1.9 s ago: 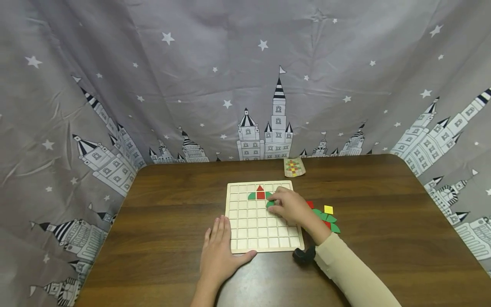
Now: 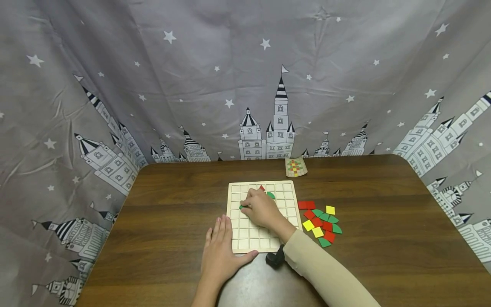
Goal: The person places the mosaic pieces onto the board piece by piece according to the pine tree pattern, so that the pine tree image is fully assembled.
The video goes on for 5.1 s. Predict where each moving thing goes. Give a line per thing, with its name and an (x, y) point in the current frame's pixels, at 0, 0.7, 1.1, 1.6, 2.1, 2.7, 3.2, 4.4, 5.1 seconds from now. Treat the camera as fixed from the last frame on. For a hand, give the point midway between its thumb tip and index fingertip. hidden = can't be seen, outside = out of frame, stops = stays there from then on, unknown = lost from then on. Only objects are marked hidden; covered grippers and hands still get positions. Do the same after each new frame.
red square tile: (303, 206) (303, 206) (303, 206) (303, 206) (303, 206) (303, 205) (303, 205) (269, 199) (254, 203)
right hand: (232, 207) (232, 205) (234, 204) (240, 204) (288, 198) (291, 206) (292, 207) (258, 198) (242, 203)

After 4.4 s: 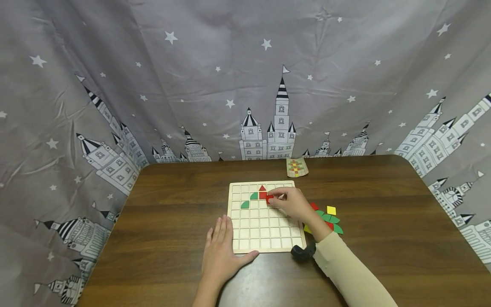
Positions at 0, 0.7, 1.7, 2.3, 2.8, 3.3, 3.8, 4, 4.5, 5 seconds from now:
red square tile: (270, 199) (255, 203) stops
yellow square tile: (331, 210) (331, 210) (331, 210) (331, 210) (331, 210) (332, 208) (333, 206) (332, 206) (301, 200) (265, 205)
right hand: (259, 198) (243, 203) (243, 205) (277, 203) (321, 204) (322, 208) (321, 207) (320, 206) (288, 201) (254, 206)

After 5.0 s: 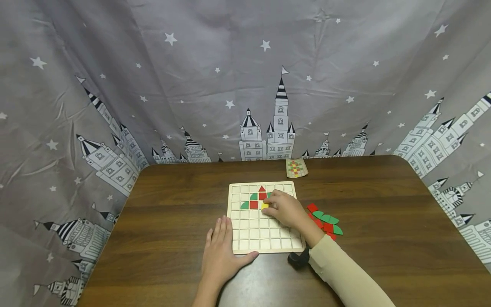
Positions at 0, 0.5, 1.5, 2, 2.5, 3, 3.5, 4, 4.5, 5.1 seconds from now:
right hand: (253, 206) (251, 206) (251, 206) (250, 205) (253, 205) (286, 203) (318, 219) (320, 223) (318, 234) (321, 236)

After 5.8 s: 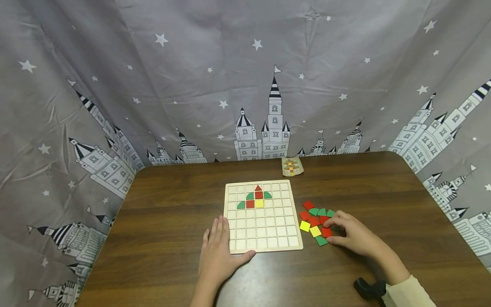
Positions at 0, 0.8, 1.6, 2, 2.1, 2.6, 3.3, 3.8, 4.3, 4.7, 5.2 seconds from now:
red square tile: (326, 232) (325, 231) (288, 209) (270, 206) stops
right hand: (315, 233) (314, 232) (276, 210) (258, 207) (257, 207) (256, 206) (256, 204) (256, 203) (258, 205) (281, 204) (323, 210)

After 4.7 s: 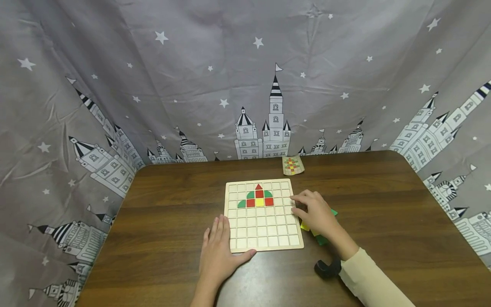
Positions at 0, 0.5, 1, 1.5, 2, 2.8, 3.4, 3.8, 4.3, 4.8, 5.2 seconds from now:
green quarter-circle tile: (334, 212) (334, 212) (332, 211) (332, 208) (332, 208) (318, 201) (282, 199) (278, 200) stops
right hand: (282, 204) (324, 210) (321, 210) (321, 207) (320, 208) (305, 201) (270, 200) (266, 200) stops

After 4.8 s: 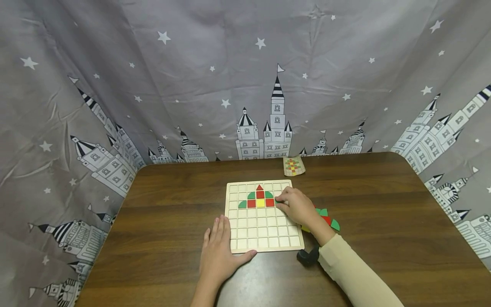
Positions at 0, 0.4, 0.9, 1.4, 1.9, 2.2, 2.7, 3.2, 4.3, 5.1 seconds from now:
green quarter-circle tile: (324, 212) (324, 212) (324, 212) (324, 212) (327, 209) (328, 209) (329, 207) (330, 203) (300, 199) (254, 211)
right hand: (266, 202) (266, 203) (284, 198) (314, 206) (319, 205) (320, 205) (319, 202) (319, 201) (288, 200) (243, 211)

